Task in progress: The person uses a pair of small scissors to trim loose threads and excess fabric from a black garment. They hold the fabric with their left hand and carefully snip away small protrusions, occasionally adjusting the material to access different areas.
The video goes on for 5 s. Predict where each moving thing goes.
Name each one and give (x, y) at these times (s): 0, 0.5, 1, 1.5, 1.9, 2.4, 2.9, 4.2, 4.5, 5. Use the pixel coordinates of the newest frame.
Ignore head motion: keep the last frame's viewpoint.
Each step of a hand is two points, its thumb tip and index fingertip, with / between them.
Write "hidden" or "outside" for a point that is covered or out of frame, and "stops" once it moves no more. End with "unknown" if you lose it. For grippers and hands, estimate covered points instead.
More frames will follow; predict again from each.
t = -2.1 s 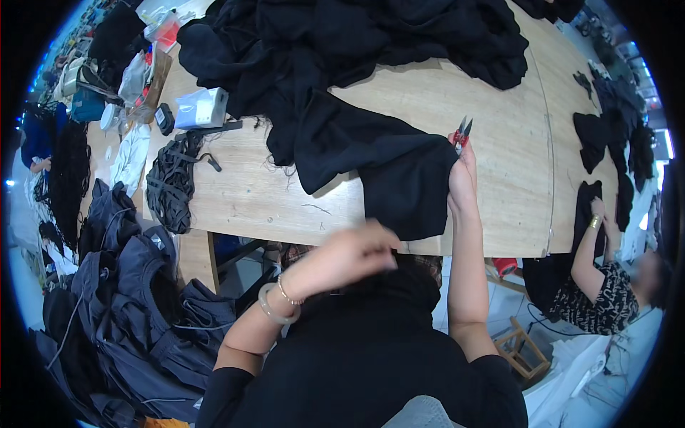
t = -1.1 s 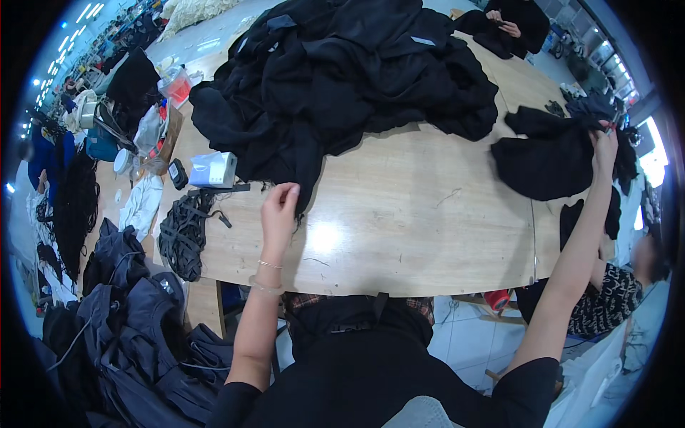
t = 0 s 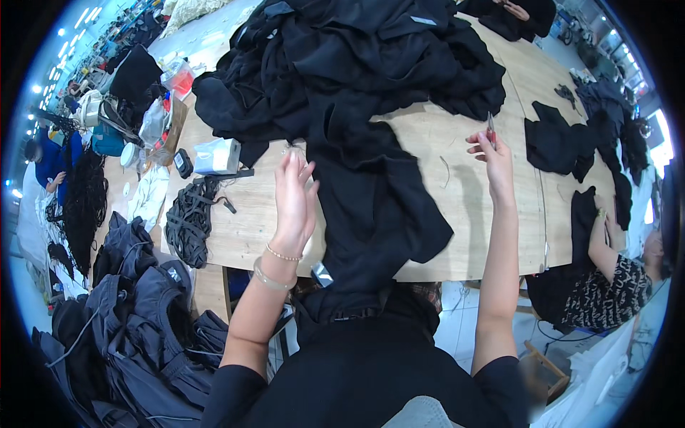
red-handled thread snips: (491, 133) (396, 143) (551, 58) (430, 11) (424, 128) (419, 174) (418, 177) hidden (419, 196) (416, 143)
black shorts with logo: (369, 203) (371, 208) (445, 169) (419, 187) (377, 216) (375, 212) (374, 214) (405, 72) (345, 161) (369, 214)
left hand: (293, 155)/(295, 155) (358, 154)/(358, 139) (372, 183)/(368, 155) (433, 211)/(435, 203) (377, 174)/(383, 167) (384, 179)/(386, 167) (385, 182)/(387, 172) (485, 163)/(403, 114) (326, 109)/(272, 112) (384, 219)/(386, 209)
right hand: (481, 132)/(473, 138) (394, 155)/(395, 146) (536, 51)/(532, 57) (408, 16)/(413, 33) (424, 130)/(425, 129) (409, 180)/(421, 168) (406, 182)/(420, 172) (391, 204)/(395, 189) (399, 198)/(388, 185) (383, 159)/(385, 149)

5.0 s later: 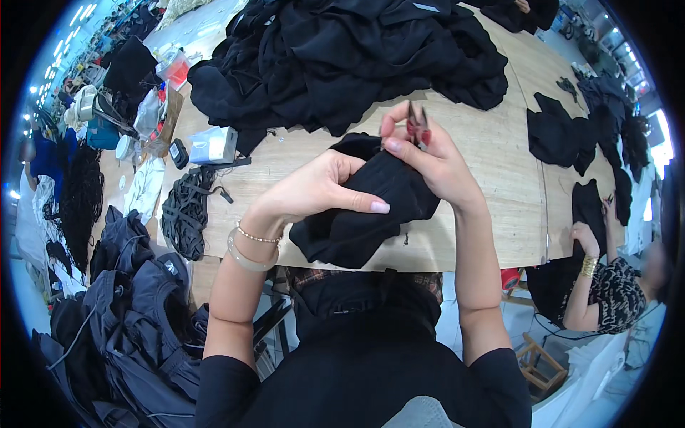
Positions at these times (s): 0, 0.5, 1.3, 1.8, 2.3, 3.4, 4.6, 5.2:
red-handled thread snips: (418, 128) (426, 166) (403, 181) (421, 158) (417, 177) (385, 194) (377, 186) (386, 174)
left hand: (386, 209)/(387, 198) (363, 179)/(369, 172) (365, 182)/(372, 175) (373, 203)/(375, 181) (351, 235)/(352, 219) (351, 205)/(355, 198) (332, 216)/(328, 208) (345, 206)/(341, 202)
right hand: (384, 145)/(386, 135) (411, 173)/(424, 157) (393, 184)/(406, 172) (399, 176)/(404, 158) (387, 187)/(388, 183) (380, 197)/(391, 188) (363, 190)/(360, 189) (384, 180)/(377, 180)

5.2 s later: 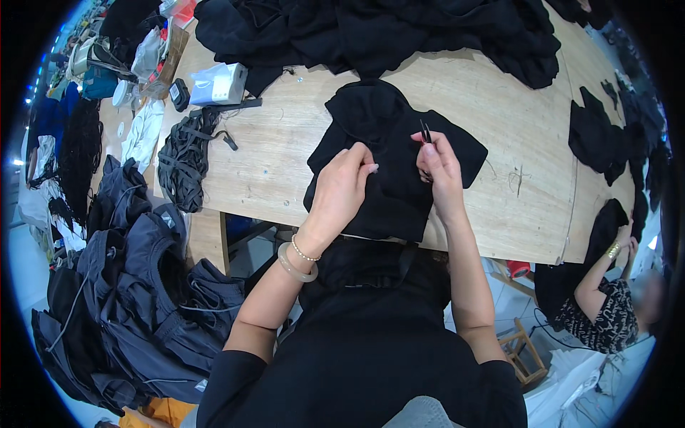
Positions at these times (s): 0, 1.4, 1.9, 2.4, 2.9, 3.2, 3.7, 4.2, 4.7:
red-handled thread snips: (426, 137) (390, 175) (391, 174) (409, 157) (413, 133) (405, 159) (437, 131) (403, 129) (392, 159)
left hand: (372, 166)/(368, 161) (368, 160)/(363, 160) (367, 161)/(363, 162) (362, 155)/(358, 157) (356, 178)/(350, 153) (353, 173)/(356, 148) (351, 167)/(350, 142) (355, 168)/(351, 140) (359, 172)/(359, 142)
right hand: (424, 144)/(414, 141) (382, 182)/(402, 176) (383, 184)/(402, 174) (383, 170)/(391, 153) (393, 137)/(392, 145) (381, 165)/(381, 155) (412, 130)/(411, 139) (377, 138)/(379, 139) (369, 156)/(373, 153)

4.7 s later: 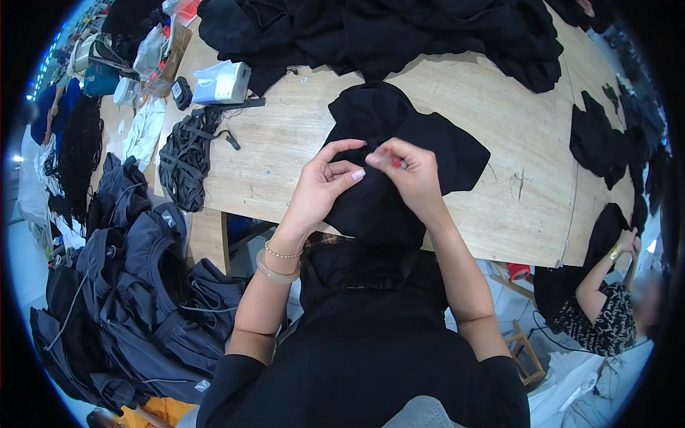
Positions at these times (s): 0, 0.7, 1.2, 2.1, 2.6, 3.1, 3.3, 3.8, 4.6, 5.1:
red-handled thread snips: (396, 162) (402, 165) (395, 169) (389, 173) (399, 183) (398, 158) (396, 158) (405, 154) (397, 159) (395, 158)
right hand: (373, 158)/(377, 155) (393, 179)/(406, 155) (387, 186)/(400, 164) (388, 186)/(393, 165) (396, 195)/(397, 174) (396, 171)/(405, 147) (397, 173)/(405, 146) (395, 173)/(402, 147) (395, 174)/(405, 148) (388, 172)/(396, 149)

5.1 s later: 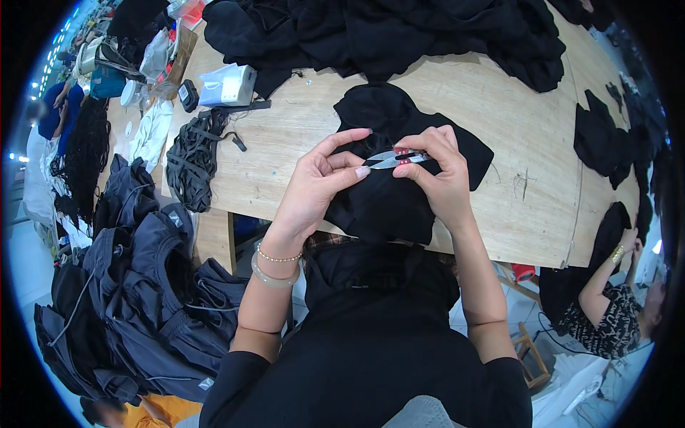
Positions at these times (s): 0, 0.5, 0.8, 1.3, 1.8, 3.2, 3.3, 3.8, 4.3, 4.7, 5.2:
red-handled thread snips: (397, 158) (406, 161) (397, 162) (403, 151) (396, 155) (442, 95) (440, 122) (401, 154) (458, 101) (481, 122) (499, 129)
black shorts with logo: (391, 168) (389, 167) (389, 169) (389, 167) (388, 169) (392, 166) (387, 166) (388, 169) (397, 172) (409, 189) (414, 206)
left hand: (366, 172)/(367, 134) (362, 171)/(364, 135) (362, 172)/(364, 136) (360, 167)/(362, 131) (361, 168)/(363, 131) (361, 170)/(357, 140) (357, 166)/(355, 135) (365, 167)/(363, 133) (370, 156)/(373, 116) (389, 167)/(394, 119) (400, 146)/(402, 125)
right hand: (390, 172)/(398, 149) (399, 174)/(410, 154) (391, 178)/(400, 155) (398, 167)/(409, 142) (391, 169)/(403, 145) (429, 108)/(438, 95) (426, 131)/(435, 117) (395, 170)/(406, 148) (437, 91)/(421, 115) (436, 137)/(426, 146) (456, 141)/(455, 153)

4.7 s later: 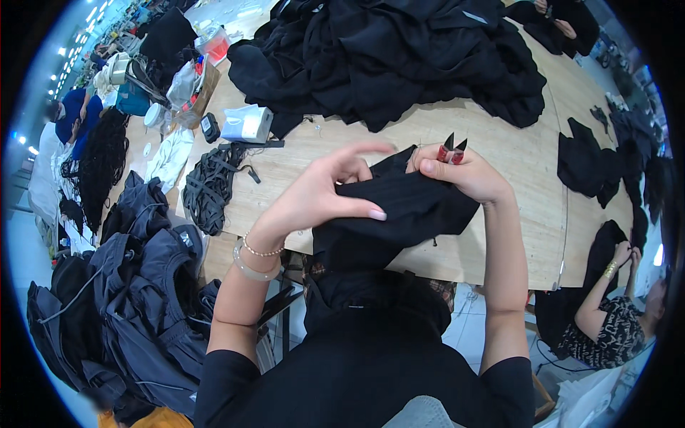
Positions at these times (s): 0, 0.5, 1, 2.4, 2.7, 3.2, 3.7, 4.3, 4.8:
red-handled thread snips: (452, 153) (466, 157) (463, 156) (445, 167) (429, 245) (455, 171) (488, 175) (525, 180) (436, 166)
black shorts with logo: (396, 209) (400, 222) (395, 221) (390, 210) (391, 211) (391, 207) (393, 206) (390, 206) (384, 208)
left hand: (380, 190)/(385, 155) (388, 174)/(391, 159) (376, 154)/(383, 162) (351, 186)/(354, 172) (350, 232)/(362, 210) (378, 188)/(377, 180) (380, 186)/(375, 185) (356, 171)/(356, 166) (370, 198)/(363, 189)
right hand: (416, 166)/(410, 176) (430, 168)/(433, 180) (427, 166)/(431, 179) (445, 172)/(435, 164) (436, 232)/(423, 219) (433, 162)/(423, 163) (416, 171)/(409, 167) (515, 169)/(508, 170) (423, 160)/(408, 164)

